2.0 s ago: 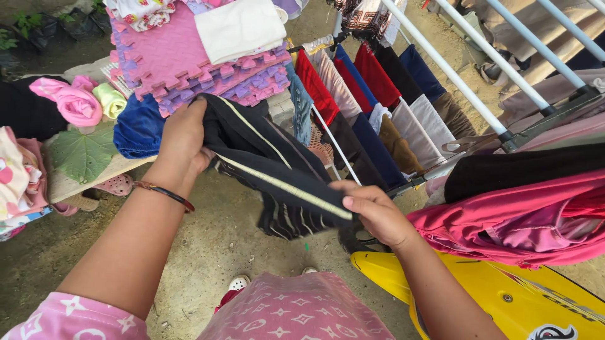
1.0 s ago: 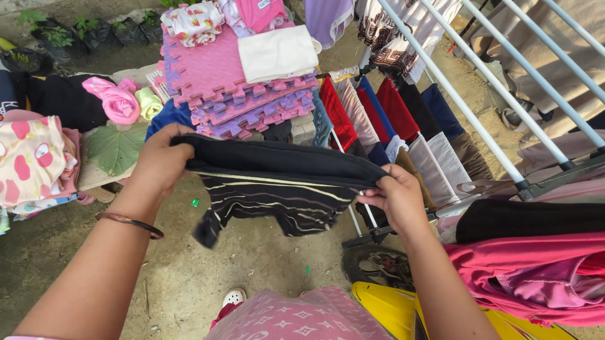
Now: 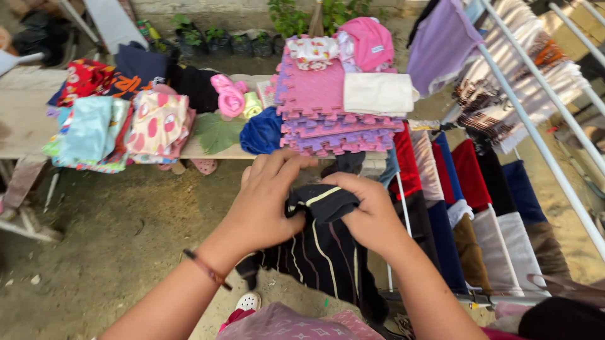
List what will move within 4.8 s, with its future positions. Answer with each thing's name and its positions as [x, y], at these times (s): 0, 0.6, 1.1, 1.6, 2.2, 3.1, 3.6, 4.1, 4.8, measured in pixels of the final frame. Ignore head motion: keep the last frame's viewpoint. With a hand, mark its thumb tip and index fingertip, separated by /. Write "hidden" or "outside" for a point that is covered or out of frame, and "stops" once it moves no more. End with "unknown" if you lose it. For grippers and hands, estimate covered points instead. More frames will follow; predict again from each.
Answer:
black striped shirt: [312, 241] [306, 225] [314, 213] outside [344, 67] [349, 78] [349, 95] [348, 79] [344, 97]
left hand: [301, 212]/[309, 167] [191, 227]/[193, 209] [211, 189]/[216, 176] outside [268, 60]/[271, 59] [337, 54]/[344, 23] [334, 59]/[339, 39] [313, 60]/[322, 37] [339, 111]/[340, 66]
right hand: [334, 204]/[322, 188] [382, 170]/[378, 157] [419, 167]/[416, 158] [569, 12]/[573, 6] [431, 124]/[430, 118] [410, 68]/[405, 48] [402, 80]/[402, 75] [428, 84]/[428, 75] [414, 109]/[414, 113]

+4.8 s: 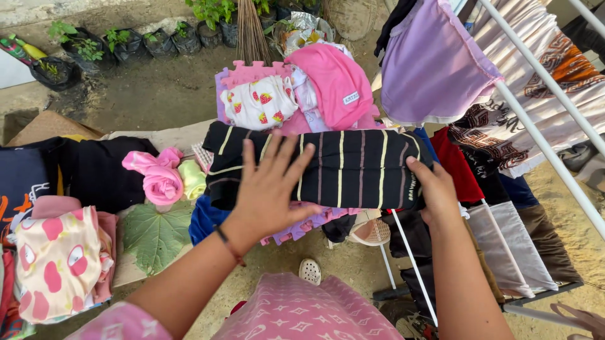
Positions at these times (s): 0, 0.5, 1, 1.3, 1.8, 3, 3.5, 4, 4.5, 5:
black striped shirt: [320, 168] [286, 158] [239, 161] [239, 154] [247, 162] [176, 176] outside outside outside outside
left hand: [322, 211]/[309, 145] [319, 208]/[301, 148] [312, 207]/[306, 184] [274, 209]/[260, 212] [210, 189]/[201, 189] [147, 143]/[134, 148] [4, 212]/[17, 210] outside [2, 205]/outside [36, 183]/outside
right hand: [411, 160]/[408, 159] [352, 116]/[370, 90] [256, 180]/[243, 147] [258, 188]/[243, 151] [262, 190]/[246, 153] [226, 159]/[234, 140] outside [22, 237]/[19, 218] [57, 229]/[57, 212] [126, 173]/[129, 168]

